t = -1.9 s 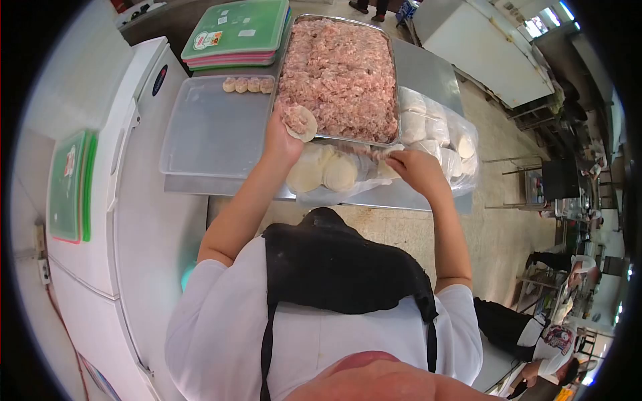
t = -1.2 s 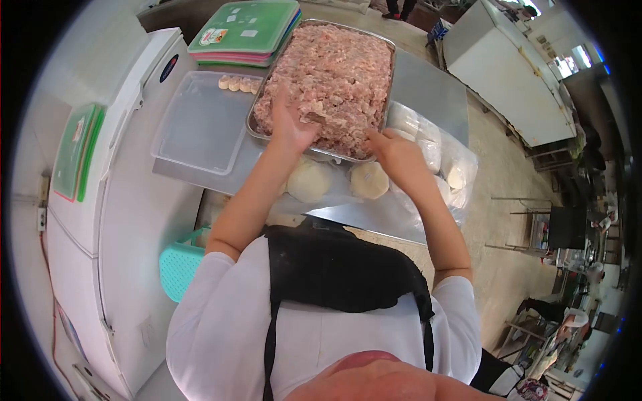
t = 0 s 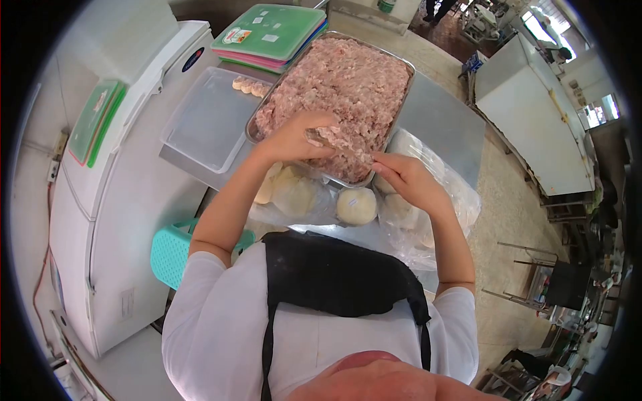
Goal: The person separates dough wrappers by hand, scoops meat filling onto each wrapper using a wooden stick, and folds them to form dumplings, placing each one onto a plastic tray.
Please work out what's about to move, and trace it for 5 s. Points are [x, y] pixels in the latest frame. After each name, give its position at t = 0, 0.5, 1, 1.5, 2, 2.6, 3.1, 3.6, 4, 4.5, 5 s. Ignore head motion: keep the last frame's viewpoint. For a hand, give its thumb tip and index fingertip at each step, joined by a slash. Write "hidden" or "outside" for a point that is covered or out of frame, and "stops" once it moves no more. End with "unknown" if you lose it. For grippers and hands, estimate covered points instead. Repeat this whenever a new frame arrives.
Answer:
wooden stick: [345, 150] [367, 137] [332, 145] [322, 138] [287, 117] [304, 135] [305, 132] [360, 167] [355, 165] [359, 178] [322, 167]
dumpling wrapper with meat filling: [320, 135] [313, 129] [307, 134] [287, 126] [234, 104] [235, 82] stops
dumpling wrapper with meat filling: hidden hidden hidden hidden hidden hidden hidden hidden hidden [306, 175] [285, 181]
left hand: [331, 152]/[335, 123] [324, 148]/[314, 113] [316, 149]/[312, 121] [296, 142]/[292, 112] [232, 115]/[234, 97] [231, 87]/[229, 63] [226, 87]/[226, 65] [286, 178]/[290, 171] [300, 210]/[307, 203] [295, 171]/[298, 170] [280, 178]/[287, 178]
right hand: [382, 166]/[377, 157] [398, 153]/[400, 147] [363, 161]/[365, 148] [353, 158]/[358, 149] [292, 143]/[302, 141] [292, 169]/[302, 166] [298, 166]/[306, 167] [378, 174]/[390, 179] [388, 176]/[390, 180] [376, 188]/[382, 191] [332, 176]/[339, 182]

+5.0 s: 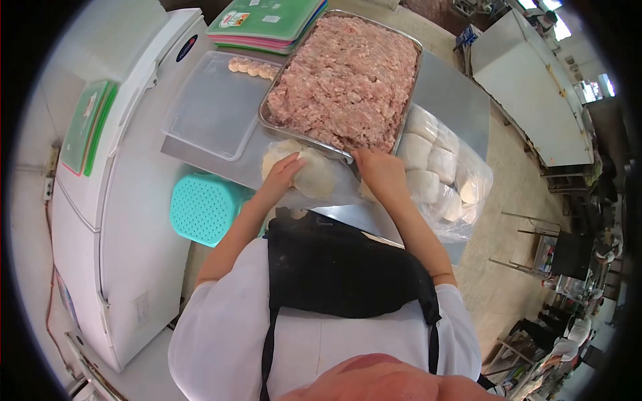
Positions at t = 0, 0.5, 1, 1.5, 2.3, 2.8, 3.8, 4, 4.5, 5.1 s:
wooden stick: [347, 147] [338, 138] [340, 103] [341, 105] [356, 120] [382, 114] [324, 107] [336, 113] [330, 121] [378, 149]
dumpling wrapper with meat filling: [309, 163] [283, 153] [325, 87] [310, 87] [332, 109] [331, 105] [260, 90] [230, 89] [222, 62] [226, 62]
left hand: [304, 161]/[310, 161] [280, 144]/[291, 140] [296, 63]/[325, 62] [275, 56]/[313, 63] [334, 127]/[340, 98] [345, 126]/[334, 101] [270, 107]/[272, 88] [231, 98]/[231, 87] [221, 66]/[214, 49] [232, 72]/[230, 50]
right hand: [358, 156]/[364, 161] [345, 146]/[351, 149] [348, 108]/[344, 115] [367, 124]/[372, 115] [380, 137]/[378, 130] [409, 133]/[410, 125] [338, 129]/[343, 120] [343, 143]/[343, 144] [327, 153]/[331, 145] [404, 160]/[418, 170]

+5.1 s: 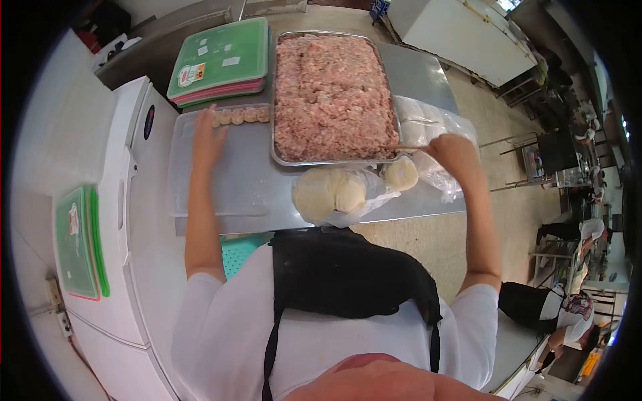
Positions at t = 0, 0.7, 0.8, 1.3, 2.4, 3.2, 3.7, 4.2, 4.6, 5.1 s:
wooden stick: [401, 147] [394, 156] [393, 154] [391, 149] [358, 123] [394, 144] [380, 130] [376, 136] [355, 179] [328, 208]
dumpling wrapper with meat filling: hidden hidden hidden [366, 179] [329, 115] [374, 138] [345, 132] [354, 136] [332, 177] [287, 206]
left hand: [224, 127]/[214, 104] [360, 202]/[361, 193] [363, 199]/[364, 193] [359, 179]/[353, 174] [290, 99]/[319, 93] [385, 152]/[385, 129] [360, 143]/[340, 127] [368, 149]/[351, 121] [351, 190]/[347, 168] [308, 219]/[299, 198]
right hand: [426, 148]/[438, 151] [409, 160]/[414, 162] [405, 156]/[412, 157] [402, 150]/[405, 152] [389, 140]/[388, 132] [426, 154]/[416, 148] [409, 136]/[407, 130] [407, 148]/[404, 139] [391, 195]/[385, 182] [369, 227]/[370, 213]

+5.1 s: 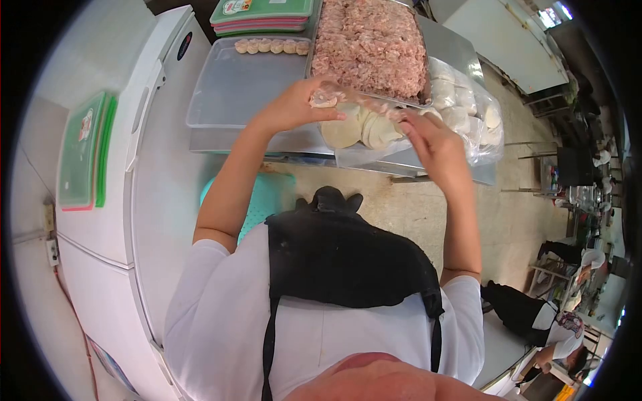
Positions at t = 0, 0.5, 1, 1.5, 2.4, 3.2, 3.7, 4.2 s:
wooden stick: [366, 103] [410, 133] [415, 131] [428, 129] [431, 105] [424, 100] [411, 92] [379, 91]
dumpling wrapper with meat filling: [324, 97] [238, 73] [231, 43] [239, 46] stops
dumpling wrapper with meat filling: hidden hidden hidden hidden hidden [389, 111] [381, 115] [362, 118]
left hand: [341, 118]/[334, 99] [247, 79]/[241, 69] [234, 48]/[223, 28] [281, 54]/[277, 29] [382, 132]/[386, 118] [384, 108]/[384, 105] [374, 106]/[378, 106] [362, 116]/[362, 115]
right hand: [405, 126]/[406, 116] [417, 167]/[414, 161] [422, 161]/[416, 156] [428, 166]/[424, 158] [446, 110]/[446, 113] [436, 106]/[441, 109] [424, 96]/[426, 99] [389, 93]/[396, 99]

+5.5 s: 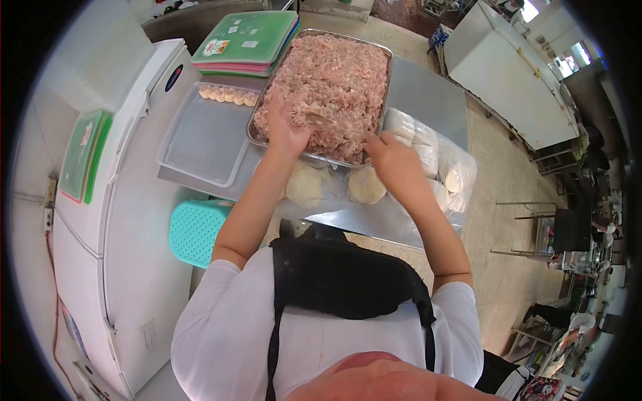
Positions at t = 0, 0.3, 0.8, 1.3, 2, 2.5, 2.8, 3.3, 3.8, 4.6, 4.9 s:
wooden stick: [339, 125] [356, 121] [343, 138] [357, 130] [353, 140] [340, 150] [311, 144] [327, 133] [314, 130] [358, 158] [380, 139]
dumpling wrapper with meat filling: [301, 114] [303, 109] [316, 128] [306, 112] [309, 131] [306, 141] [279, 135] [195, 104] [199, 90] [193, 98] [193, 98]
left hand: [274, 89]/[295, 89] [302, 100]/[306, 85] [321, 139]/[329, 122] [318, 128]/[311, 110] [323, 148]/[316, 124] [321, 155]/[312, 130] [296, 149]/[291, 132] [197, 109]/[192, 97] [198, 92]/[197, 72] [247, 165]/[247, 150] [333, 191]/[339, 186]
right hand: [368, 148]/[370, 137] [376, 134]/[373, 128] [369, 151]/[366, 146] [384, 144]/[384, 139] [385, 154]/[382, 141] [375, 164]/[373, 154] [341, 158]/[341, 148] [340, 154]/[343, 152] [319, 155]/[322, 153] [373, 166]/[374, 169] [391, 146]/[401, 151]

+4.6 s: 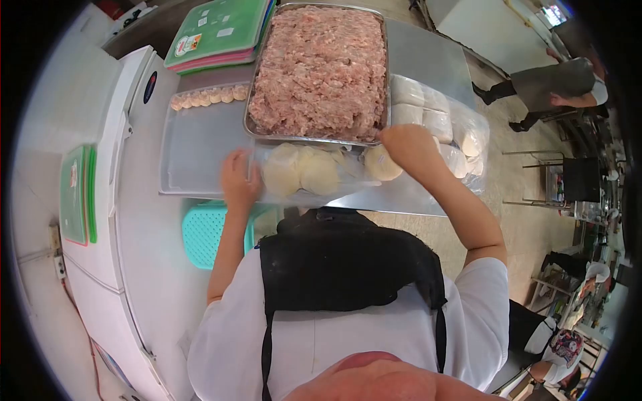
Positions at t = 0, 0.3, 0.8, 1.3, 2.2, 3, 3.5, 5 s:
wooden stick: [373, 136] [395, 113] [380, 142] [381, 134] [311, 134] [338, 120] [376, 125] [366, 108]
dumpling wrapper with meat filling: hidden hidden [356, 158] [315, 158] [279, 157] [301, 106] [330, 113] [327, 110]
left hand: [253, 164]/[250, 148] [351, 174]/[356, 167] [352, 155]/[351, 155] [315, 153]/[320, 148] [271, 139]/[279, 137] [258, 86]/[293, 82] [344, 126]/[336, 88] [347, 121]/[333, 100]
right hand: [391, 143]/[392, 145] [408, 120]/[419, 124] [400, 145]/[407, 144] [399, 134]/[410, 136] [319, 135]/[322, 138] [371, 139]/[372, 126] [399, 133]/[387, 132] [398, 118]/[396, 110]

